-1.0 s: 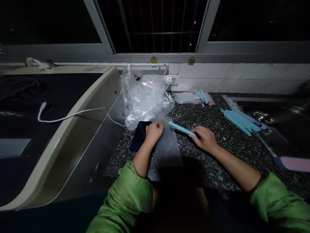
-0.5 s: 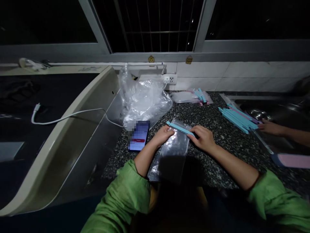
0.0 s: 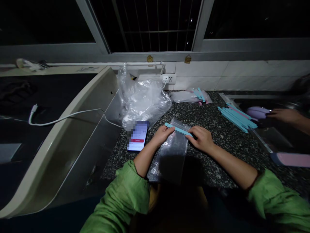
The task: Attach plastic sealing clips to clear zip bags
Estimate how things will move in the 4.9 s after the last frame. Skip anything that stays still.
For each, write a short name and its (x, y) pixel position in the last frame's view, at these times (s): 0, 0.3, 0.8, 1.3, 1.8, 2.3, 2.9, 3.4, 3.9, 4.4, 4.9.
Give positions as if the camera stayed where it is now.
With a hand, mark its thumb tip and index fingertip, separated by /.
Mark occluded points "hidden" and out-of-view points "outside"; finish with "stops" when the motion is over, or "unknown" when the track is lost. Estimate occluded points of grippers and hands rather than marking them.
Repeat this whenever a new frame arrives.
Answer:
light blue sealing clip: (179, 129) (180, 131) (181, 130) (182, 131) (182, 131) (183, 130) (188, 128) (195, 128) (199, 124) (199, 120) (199, 120)
clear zip bag: (172, 151) (174, 153) (172, 151) (174, 152) (175, 153) (175, 151) (175, 150) (174, 148) (173, 145) stops
left hand: (178, 127)/(174, 133) (180, 130)/(176, 135) (176, 131)/(176, 131) (175, 124)/(174, 132) (174, 124)/(175, 130) (174, 123)/(174, 130) (173, 123)/(172, 130) (170, 120)/(171, 128) (164, 118)/(167, 125) (161, 117)/(164, 124) (162, 117)/(164, 125)
right hand: (186, 135)/(187, 134) (183, 136)/(185, 132) (186, 135)/(186, 133) (185, 135)/(185, 133) (187, 134)/(186, 133) (187, 133)/(187, 131) (194, 130)/(193, 128) (202, 125)/(203, 124) (210, 119)/(210, 117) (212, 117)/(212, 116) (208, 119)/(209, 116)

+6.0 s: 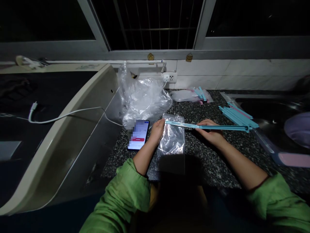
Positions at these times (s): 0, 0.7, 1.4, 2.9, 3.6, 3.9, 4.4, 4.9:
light blue sealing clip: (201, 127) (209, 120) (201, 128) (199, 131) (195, 125) (195, 127) (194, 130) (188, 128)
left hand: (166, 116)/(167, 124) (176, 127)/(173, 125) (175, 126)/(176, 124) (175, 124)/(171, 130) (170, 122)/(168, 127) (172, 124)/(171, 129) (175, 127)/(172, 132) (176, 128)/(172, 134)
right hand: (195, 128)/(196, 127) (203, 120)/(205, 120) (193, 128)/(194, 128) (191, 130)/(192, 131) (201, 125)/(202, 124) (204, 125)/(203, 123) (200, 128)/(201, 128) (195, 130)/(195, 129)

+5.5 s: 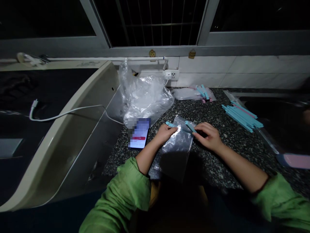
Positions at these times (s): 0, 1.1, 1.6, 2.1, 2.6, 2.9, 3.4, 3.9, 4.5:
light blue sealing clip: (184, 127) (168, 123) (170, 123) (171, 124) (172, 125) (178, 130) (178, 131) (175, 123) (179, 117)
clear zip bag: (177, 148) (165, 144) (168, 144) (170, 144) (170, 144) (172, 148) (171, 149) (173, 141) (177, 133)
left hand: (179, 128)/(176, 134) (165, 122)/(163, 129) (169, 124)/(165, 131) (172, 125)/(166, 131) (169, 119)/(167, 125) (174, 123)/(171, 128) (174, 123)/(170, 129) (168, 118)/(168, 122) (178, 125)/(171, 132)
right hand: (193, 133)/(193, 131) (176, 126)/(174, 124) (178, 128)/(175, 125) (177, 128)/(174, 125) (178, 128)/(177, 122) (184, 128)/(183, 116) (183, 136)/(185, 133) (185, 129)/(187, 129) (188, 122)/(190, 123)

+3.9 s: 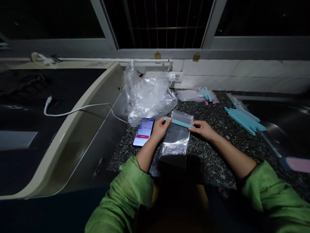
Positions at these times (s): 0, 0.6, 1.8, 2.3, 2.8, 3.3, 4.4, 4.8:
light blue sealing clip: (179, 123) (183, 117) (178, 121) (189, 105) (209, 89) (210, 92) (214, 93) (214, 93)
clear zip bag: (176, 140) (180, 132) (180, 134) (188, 118) (197, 90) (196, 93) stops
clear zip bag: hidden hidden hidden hidden hidden hidden (160, 103) (171, 104)
left hand: (172, 118)/(171, 122) (181, 125)/(175, 132) (177, 121)/(175, 120) (183, 120)/(182, 117) (187, 105)/(181, 96) (189, 103)/(187, 95) (165, 110)/(158, 106) (172, 113)/(173, 109)
right hand: (188, 129)/(190, 129) (191, 123)/(193, 124) (189, 124)/(189, 120) (198, 112)/(199, 110) (209, 98)/(210, 101) (211, 95)/(214, 99) (168, 99)/(168, 101) (185, 98)/(184, 98)

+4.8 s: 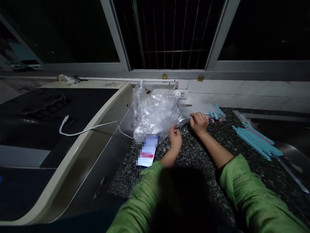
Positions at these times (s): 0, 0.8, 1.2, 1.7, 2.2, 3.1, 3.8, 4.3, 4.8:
clear zip bag: (176, 121) (199, 142) (192, 136) (191, 133) (190, 134) (210, 168) (210, 166) (224, 189) (224, 190)
left hand: (177, 131)/(178, 126) (178, 135)/(177, 140) (175, 134)/(176, 138) (177, 134)/(176, 138) (178, 138)/(177, 140) (188, 171)/(184, 174) (182, 170)/(184, 176) (186, 181)/(186, 187) (195, 183)/(189, 185)
right hand: (191, 116)/(189, 115) (223, 138)/(219, 137) (217, 140)/(216, 140) (208, 148)/(209, 144) (209, 146)/(210, 146) (220, 139)/(218, 140) (224, 148)/(227, 151) (206, 143)/(207, 145) (208, 142)/(210, 144)

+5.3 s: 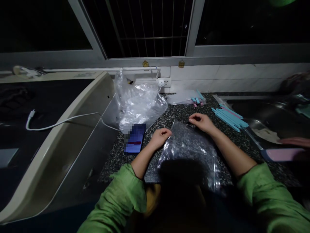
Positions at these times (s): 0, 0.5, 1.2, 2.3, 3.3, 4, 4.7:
clear zip bag: (190, 152) (176, 137) (175, 131) (179, 136) (178, 156) (174, 151) (175, 157)
left hand: (172, 133)/(171, 135) (157, 125)/(158, 127) (155, 122)/(156, 125) (158, 129)/(161, 129) (183, 141)/(180, 141) (170, 134)/(168, 137) (174, 135)/(173, 137)
right hand: (188, 120)/(189, 121) (194, 121)/(195, 122) (191, 127)/(192, 128) (195, 125)/(196, 124) (184, 131)/(185, 132) (184, 131)/(180, 128) (182, 134)/(185, 136)

